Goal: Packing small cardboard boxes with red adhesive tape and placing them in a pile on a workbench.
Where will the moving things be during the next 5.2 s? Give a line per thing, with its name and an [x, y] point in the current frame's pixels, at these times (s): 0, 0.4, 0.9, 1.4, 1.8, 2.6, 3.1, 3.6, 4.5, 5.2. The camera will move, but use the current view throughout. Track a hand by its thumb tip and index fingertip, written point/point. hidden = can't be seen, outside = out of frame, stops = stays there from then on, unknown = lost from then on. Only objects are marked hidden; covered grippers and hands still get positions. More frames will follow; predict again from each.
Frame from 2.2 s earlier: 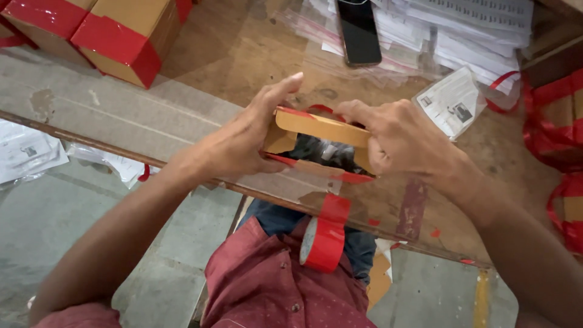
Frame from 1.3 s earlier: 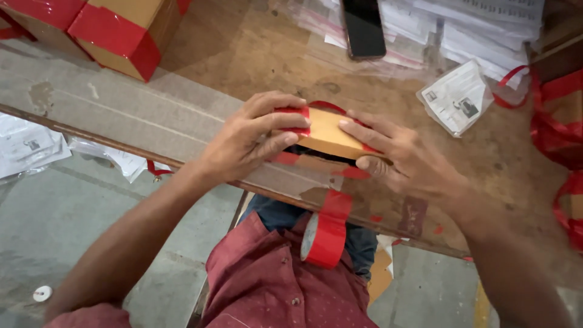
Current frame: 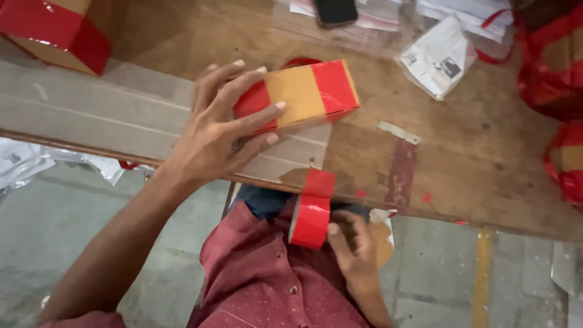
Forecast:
roll of red tape: [310, 221] [306, 224] [314, 215] [341, 221] [349, 222] [348, 223] [357, 186] [363, 139] [356, 132] [353, 128]
left hand: [275, 142]/[281, 111] [292, 173]/[311, 154] [293, 181]/[303, 155] [330, 236]/[339, 169] [350, 192]/[351, 179] [347, 187]/[349, 185] [346, 137]/[350, 125] [349, 58]/[347, 46] [319, 53]/[331, 36] [303, 126]/[345, 41]
right hand: [335, 226]/[336, 215] [318, 206]/[313, 195] [332, 185]/[326, 187] [359, 195]/[357, 201] [355, 198]/[351, 202] [354, 197]/[351, 206] [338, 215]/[414, 157] [350, 136]/[377, 138] [342, 134]/[366, 132] [344, 131]/[369, 130]

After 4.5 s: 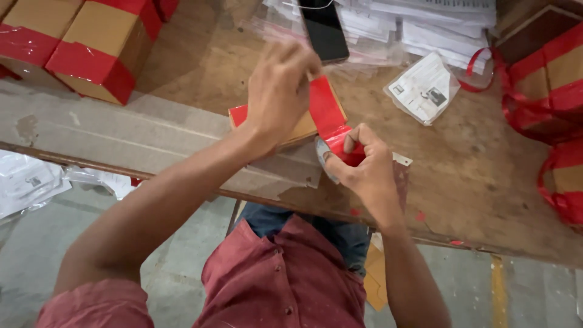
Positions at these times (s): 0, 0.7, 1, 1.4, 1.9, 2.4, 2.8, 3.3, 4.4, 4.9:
small cardboard box with red tape bands: [296, 120] [297, 122] [283, 140] [284, 120] [280, 126] [271, 121] [271, 114] [271, 114] [263, 107] [268, 95]
roll of red tape: [341, 153] [340, 149] [344, 131] [318, 98] [320, 163] [323, 160] [327, 159] [327, 159] [329, 117] [327, 132]
metal cutter blade: [399, 159] [399, 159] [399, 159] [399, 159] [399, 159] [392, 165] [387, 169] hidden [353, 77] [365, 82]
left hand: [305, 82]/[315, 67] [294, 147]/[331, 71] [292, 139]/[323, 103] [295, 144]/[280, 92] [294, 141]/[279, 78] [290, 144]/[327, 119] [297, 170]/[327, 143] [323, 174]/[288, 114] [325, 120]/[302, 99] [329, 120]/[322, 103]
right hand: [329, 155]/[352, 152] [332, 152]/[355, 150] [329, 117]/[356, 106] [303, 77]/[324, 53] [312, 145]/[335, 106] [333, 166]/[378, 107] [375, 211]/[393, 170] [394, 205]/[389, 199] [365, 77]/[364, 77] [375, 90]/[378, 79]

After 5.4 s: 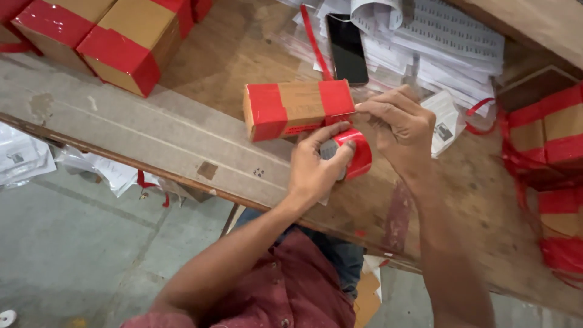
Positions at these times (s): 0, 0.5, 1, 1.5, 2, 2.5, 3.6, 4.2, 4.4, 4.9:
small cardboard box with red tape bands: [300, 108] [300, 108] [300, 108] [300, 108] [300, 108] [298, 113] [304, 125] stops
roll of red tape: [347, 154] [347, 156] [343, 159] [345, 166] [330, 197] [304, 213] [321, 195] [314, 183] stops
metal cutter blade: [357, 112] [342, 116] [331, 123] [369, 130] [359, 154] stops
left hand: [349, 145]/[345, 125] [349, 148]/[345, 127] [346, 149]/[341, 128] [347, 158]/[343, 138] [326, 185]/[333, 171] [302, 205]/[309, 190] [285, 146]/[285, 124] [274, 134]/[276, 107] [274, 138]/[277, 107] [259, 128]/[241, 88]
right hand: [365, 113]/[360, 103] [359, 114]/[351, 106] [355, 118]/[340, 110] [383, 129]/[380, 120] [349, 129]/[358, 83] [340, 124]/[341, 101] [317, 209]/[339, 196] [315, 198]/[326, 182] [314, 198]/[326, 183] [310, 197]/[328, 186]

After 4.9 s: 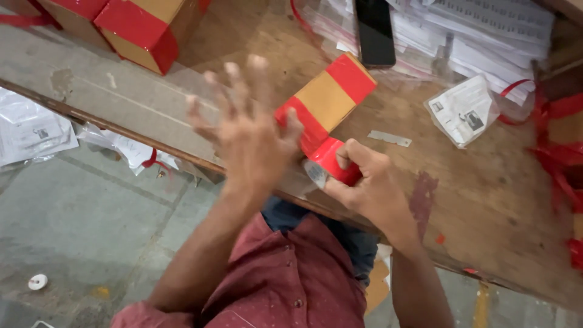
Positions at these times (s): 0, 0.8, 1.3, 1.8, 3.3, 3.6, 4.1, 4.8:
small cardboard box with red tape bands: [325, 102] [323, 102] [306, 98] [278, 83] [298, 77] [298, 77] [298, 77] [291, 72]
roll of red tape: [332, 165] [336, 161] [295, 117] [281, 124] [314, 150] [314, 151] [318, 152] [288, 145]
metal cutter blade: [389, 138] [389, 138] hidden hidden [373, 168] [350, 206] [428, 173] [389, 143]
left hand: [277, 103]/[259, 59] [299, 169]/[308, 105] [293, 151]/[272, 91] [284, 142]/[218, 65] [279, 144]/[296, 122] [280, 142]/[296, 128] [304, 170]/[309, 131] [278, 122]/[285, 110]
right hand: [328, 178]/[348, 167] [333, 174]/[352, 165] [279, 101]/[297, 71] [255, 109]/[254, 65] [367, 209]/[385, 169] [355, 220]/[365, 205] [421, 179]/[427, 178] [399, 149]/[398, 141]

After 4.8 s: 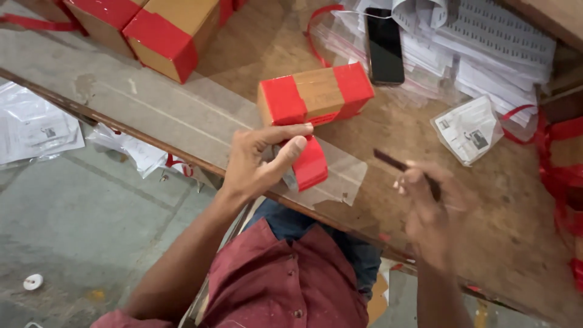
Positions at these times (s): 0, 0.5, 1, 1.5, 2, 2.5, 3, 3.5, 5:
small cardboard box with red tape bands: [316, 96] [294, 95] [284, 92] [284, 92] [284, 92] [284, 92] [284, 92] [283, 97] hidden
roll of red tape: [304, 163] [292, 170] [290, 170] [290, 171] [294, 174] [296, 180] [292, 191] [284, 194] [247, 180]
metal cutter blade: [401, 167] [317, 114] [299, 123] [303, 122] [307, 121] [325, 118] [346, 118] stops
left hand: [297, 140]/[304, 129] [293, 148]/[303, 137] [291, 149]/[301, 138] [291, 150]/[302, 138] [293, 152]/[303, 141] [297, 156]/[307, 147] [292, 169]/[307, 161] [287, 172]/[302, 164] [264, 170]/[278, 160]
right hand: [410, 174]/[410, 166] [329, 120]/[327, 99] [316, 132]/[300, 115] [304, 129]/[289, 117] [333, 117]/[317, 105] [341, 117]/[335, 108] [311, 122]/[318, 80] [294, 135]/[265, 89] unknown

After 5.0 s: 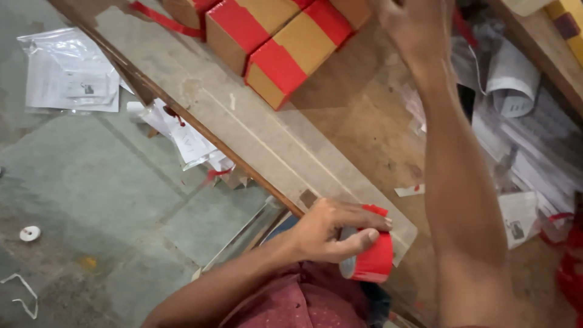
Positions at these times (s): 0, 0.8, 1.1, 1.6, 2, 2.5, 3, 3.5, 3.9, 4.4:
roll of red tape: [368, 253] outside outside outside outside outside stops
small cardboard box with red tape bands: hidden hidden hidden hidden hidden outside outside outside outside [552, 327]
left hand: [372, 238]/[383, 230] [407, 326]/outside outside outside [453, 324]/[487, 319] outside outside outside outside [499, 294]/[481, 220]

